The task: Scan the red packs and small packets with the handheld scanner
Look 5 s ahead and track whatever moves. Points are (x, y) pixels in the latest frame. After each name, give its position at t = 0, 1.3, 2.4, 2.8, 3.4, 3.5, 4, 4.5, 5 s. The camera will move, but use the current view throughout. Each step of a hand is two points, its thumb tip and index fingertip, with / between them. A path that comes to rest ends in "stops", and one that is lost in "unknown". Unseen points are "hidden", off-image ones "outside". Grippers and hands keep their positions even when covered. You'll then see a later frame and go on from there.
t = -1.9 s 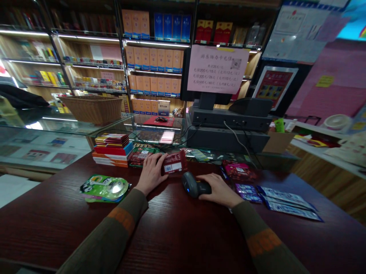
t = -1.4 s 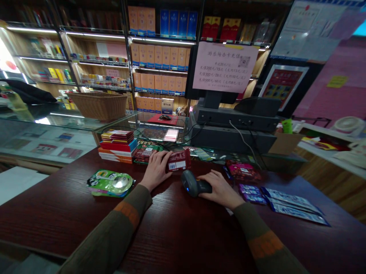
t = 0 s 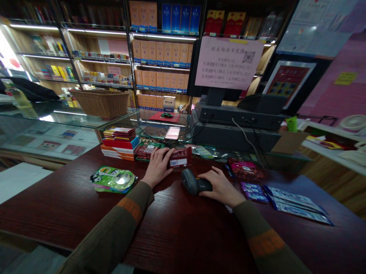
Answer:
black handheld barcode scanner: (194, 183) (209, 190) stops
dark red snack pack: (178, 158) (182, 158) (187, 150) (177, 150) (153, 147) (151, 147) stops
left hand: (171, 167)/(174, 150) (172, 168)/(177, 152) (172, 160)/(176, 144) (162, 153)/(162, 142) (139, 151)/(142, 139) (137, 152)/(142, 140) (138, 152)/(147, 145) (137, 151)/(145, 145) (136, 151)/(143, 144)
right hand: (200, 194)/(197, 180) (192, 159)/(190, 157) (197, 152)/(193, 154) (191, 152)/(187, 148) (161, 159)/(158, 149) (159, 160)/(156, 150) (158, 159)/(157, 148) stops

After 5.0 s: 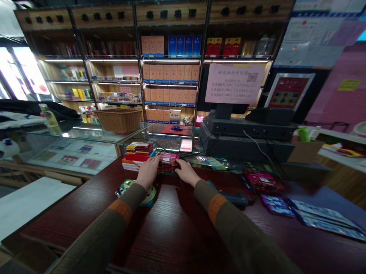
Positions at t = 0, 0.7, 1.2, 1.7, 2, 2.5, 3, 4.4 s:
dark red snack pack: (263, 180) (263, 180) (263, 180) (263, 180) (263, 180) (265, 179) (263, 178) (251, 173)
left hand: (157, 164)/(162, 157) (162, 164)/(168, 157) (182, 167)/(187, 161) (213, 171)/(217, 166) (230, 174)/(233, 171) (253, 183)/(252, 174) (263, 189)/(259, 175) (241, 175)/(245, 163)
right hand: (177, 170)/(174, 159) (186, 169)/(183, 158) (207, 171)/(202, 161) (243, 177)/(236, 167) (259, 180)/(251, 170) unknown

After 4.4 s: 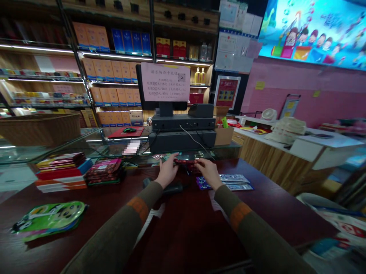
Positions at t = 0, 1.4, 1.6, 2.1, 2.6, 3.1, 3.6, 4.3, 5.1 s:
black handheld barcode scanner: (169, 189) (169, 189) (169, 189) (169, 189) (136, 189) (129, 191) (126, 196) (140, 190) (145, 184)
dark red snack pack: (186, 162) (134, 166) stops
left hand: (175, 166)/(179, 154) (124, 178)/(124, 159) (126, 179)/(125, 161) (127, 181)/(125, 164) (127, 182)/(126, 164) (127, 182)/(125, 164) stops
right hand: (196, 164)/(194, 161) (143, 161)/(144, 162) (145, 160)/(144, 158) (155, 169)/(154, 162) (160, 200)/(158, 183) (159, 198)/(155, 185) (156, 204)/(152, 191) (161, 197)/(157, 182) (161, 185)/(161, 175)

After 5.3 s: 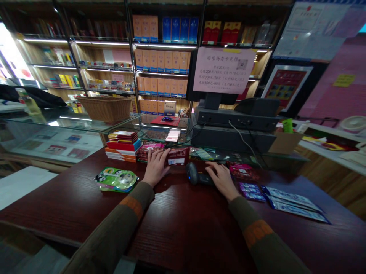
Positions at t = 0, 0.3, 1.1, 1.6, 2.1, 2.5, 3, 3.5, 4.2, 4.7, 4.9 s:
dark red snack pack: (177, 156) (175, 155) (175, 153) (159, 148) (152, 147) stops
left hand: (168, 165)/(169, 149) (166, 164)/(167, 148) (162, 159)/(166, 144) (147, 154)/(142, 135) (141, 152)/(138, 136) (137, 153)/(139, 136) (137, 152)/(142, 137) (139, 154)/(146, 141) (189, 162)/(196, 153) (220, 168)/(226, 161) (226, 170)/(232, 163)
right hand: (207, 168)/(205, 164) (205, 158)/(202, 156) (189, 145)/(185, 153) (168, 147)/(168, 148) (158, 152)/(160, 148) (157, 153)/(158, 150) (157, 152)/(158, 149) (162, 152)/(162, 147) (212, 162)/(211, 157) (242, 167)/(241, 162) (249, 169)/(248, 163)

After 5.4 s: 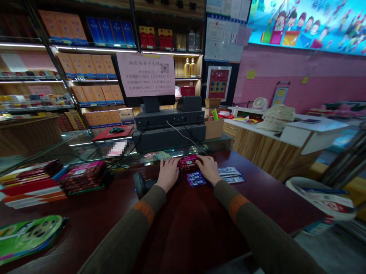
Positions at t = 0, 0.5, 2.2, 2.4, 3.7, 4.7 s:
dark red snack pack: (188, 162) (189, 162) (167, 155) (161, 155) (121, 165) (118, 171)
left hand: (177, 168)/(181, 160) (180, 168)/(182, 163) (156, 156)/(156, 150) (151, 155)/(152, 151) (115, 178)/(108, 157) (113, 185)/(105, 166)
right hand: (197, 161)/(197, 156) (199, 163)/(198, 160) (176, 153)/(178, 156) (171, 153)/(174, 156) (131, 158)/(136, 159) (144, 186)/(145, 171)

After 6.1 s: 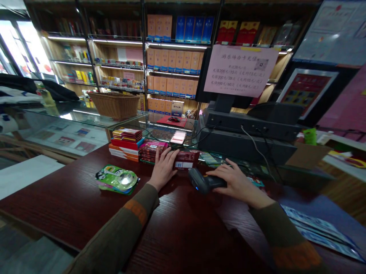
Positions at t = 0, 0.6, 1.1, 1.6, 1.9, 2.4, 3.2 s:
black handheld barcode scanner: (204, 182) (201, 187) (202, 192) (198, 194) stops
right hand: (213, 188)/(205, 176) (210, 193)/(202, 181) (210, 199)/(203, 183) (205, 205)/(201, 187) (204, 202)/(200, 185) (202, 166)/(201, 158) (200, 164)/(201, 166)

